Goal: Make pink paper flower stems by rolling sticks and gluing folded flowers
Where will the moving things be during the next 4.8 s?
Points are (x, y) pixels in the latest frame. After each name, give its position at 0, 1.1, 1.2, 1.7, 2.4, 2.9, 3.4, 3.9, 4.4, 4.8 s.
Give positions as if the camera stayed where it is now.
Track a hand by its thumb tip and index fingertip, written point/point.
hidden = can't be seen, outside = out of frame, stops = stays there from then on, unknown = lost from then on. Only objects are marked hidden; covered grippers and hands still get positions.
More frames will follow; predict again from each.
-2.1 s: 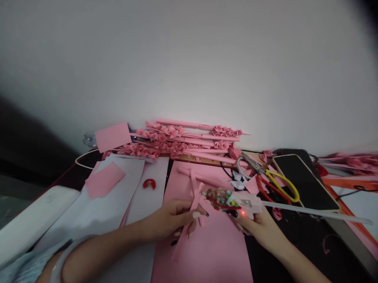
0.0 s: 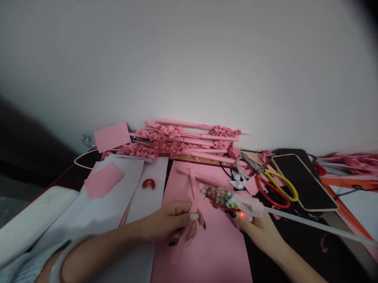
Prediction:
decorated pink hot glue gun: (236, 202) (239, 199) (242, 197) (255, 174) (258, 177) stops
rolled pink paper stick: (187, 224) (188, 222) (188, 221) (185, 209) (182, 198) (181, 196) (180, 192) (183, 194) (192, 210) (193, 214)
rolled pink paper stick: (194, 190) (194, 190) (194, 190) (194, 190) (194, 190) (205, 203) (210, 200) (214, 195) (209, 203) (208, 206)
left hand: (201, 216)/(206, 229) (201, 216)/(204, 229) (201, 215)/(204, 228) (196, 201)/(197, 211) (188, 189)/(191, 191) (186, 187)/(190, 190) (186, 188)/(188, 191) (188, 190)/(192, 191) (200, 209)/(206, 199) (201, 213)/(203, 214)
right hand: (233, 210)/(238, 218) (233, 208)/(238, 217) (235, 206)/(238, 215) (254, 187)/(254, 174) (235, 204)/(230, 187) (220, 212)/(214, 207) (230, 212)/(225, 215) (227, 211)/(222, 207) (217, 215)/(209, 215) (214, 216)/(209, 219)

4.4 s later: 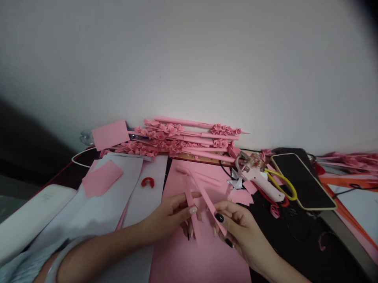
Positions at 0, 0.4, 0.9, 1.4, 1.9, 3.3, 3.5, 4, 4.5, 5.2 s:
rolled pink paper stick: (191, 209) (192, 213) (192, 212) (192, 212) (192, 211) (193, 215) (195, 219) (195, 232) (188, 234) (186, 239)
rolled pink paper stick: (209, 202) (207, 205) (206, 209) (206, 210) (205, 212) (203, 216) (201, 219) (200, 232) (190, 238) (188, 242)
left hand: (199, 208)/(205, 198) (200, 212)/(202, 213) (199, 213)/(200, 214) (200, 213)/(198, 215) (199, 212)/(200, 215) (201, 216)/(209, 203) (201, 219)/(211, 213) (205, 226)/(211, 246) (203, 227)/(181, 247) (200, 233)/(179, 251)
right hand: (216, 214)/(208, 214) (213, 215)/(208, 218) (212, 220)/(210, 224) (212, 222)/(211, 227) (211, 224)/(211, 229) (209, 229)/(213, 235) (208, 234)/(215, 241) (201, 261)/(205, 259) (215, 220)/(216, 220) (213, 227)/(216, 227)

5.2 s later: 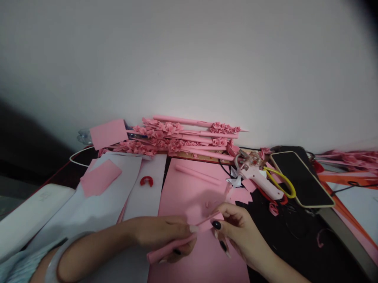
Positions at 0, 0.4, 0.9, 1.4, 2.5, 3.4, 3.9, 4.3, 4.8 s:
rolled pink paper stick: (185, 237) (185, 239) (185, 239) (184, 241) (179, 244) (183, 226) (186, 211) (190, 209) (186, 224)
rolled pink paper stick: (186, 240) (186, 242) (187, 242) (186, 246) (181, 247) (183, 228) (187, 209) (192, 207) (188, 226)
left hand: (198, 231)/(177, 249) (200, 228)/(178, 251) (201, 228)/(177, 252) (202, 237)/(186, 257) (202, 246)/(180, 262) (187, 197)/(202, 245) (179, 196)/(199, 194) (194, 206)/(198, 212) (197, 221)/(186, 237)
right hand: (212, 224)/(214, 225) (213, 224)/(218, 229) (213, 226)/(220, 230) (213, 220)/(224, 232) (209, 222)/(220, 241) (208, 226)/(221, 240) (213, 214)/(213, 229) (207, 224)/(212, 240) (224, 205)/(225, 220)

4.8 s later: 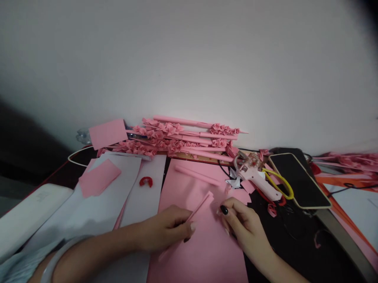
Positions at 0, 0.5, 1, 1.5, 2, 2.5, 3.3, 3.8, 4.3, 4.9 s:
decorated pink hot glue gun: (254, 175) (253, 175) (257, 167) (261, 168) (255, 173) (253, 182) (250, 201) (246, 198) (246, 195) (244, 195)
rolled pink paper stick: (186, 225) (181, 221) (175, 200) (176, 197) (172, 197) (183, 196) (186, 200) (186, 200) (187, 203) (187, 204)
rolled pink paper stick: (188, 227) (183, 223) (177, 201) (177, 198) (173, 199) (185, 197) (188, 203) (188, 204) (189, 206) (188, 207)
left hand: (197, 223)/(185, 239) (195, 210)/(188, 232) (184, 186)/(180, 202) (182, 184)/(181, 194) (182, 186)/(177, 198) (187, 196)/(182, 206) (185, 203)/(191, 193) (185, 207)/(187, 206) (186, 209)/(188, 209) (185, 212)/(186, 221)
right hand: (224, 206)/(225, 221) (249, 180)/(259, 167) (258, 178)/(263, 167) (256, 182)/(260, 194) (250, 188)/(258, 202) unknown

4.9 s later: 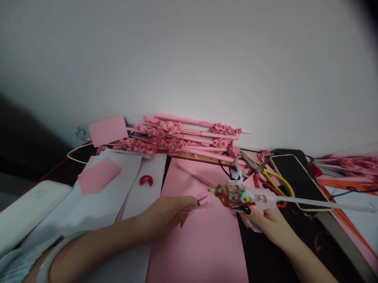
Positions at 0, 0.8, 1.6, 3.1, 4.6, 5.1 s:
decorated pink hot glue gun: (247, 196) (247, 205) (247, 200) (232, 201) (235, 198) (230, 202)
left hand: (185, 212)/(186, 221) (185, 207)/(183, 218) (188, 205)/(193, 193) (189, 191)/(192, 179) stops
right hand: (242, 206)/(247, 222) (239, 212)/(247, 223) (239, 207)/(239, 217) (229, 209)/(233, 223) (231, 207)/(233, 218) (229, 210)/(233, 223)

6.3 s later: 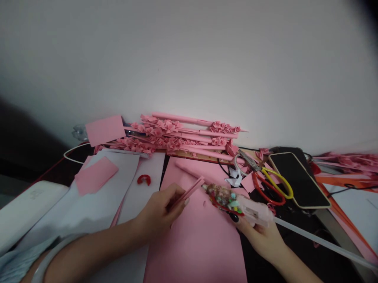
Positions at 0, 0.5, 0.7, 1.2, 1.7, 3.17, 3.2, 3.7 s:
decorated pink hot glue gun: (241, 205) (243, 208) (237, 204) (231, 201) (229, 202) (238, 182) (236, 180) (232, 184)
left hand: (186, 199)/(182, 203) (185, 195)/(185, 199) (183, 196)/(187, 195) (183, 196)/(188, 193) (183, 192)/(187, 185) (186, 194)/(185, 192) (186, 195)/(185, 193) (191, 197)/(187, 195)
right hand: (233, 213)/(238, 224) (235, 215)/(239, 224) (232, 211)/(236, 222) (230, 209)/(230, 216) (227, 212)/(227, 218) (240, 191)/(245, 176) (240, 191)/(244, 175) (245, 189)/(242, 179)

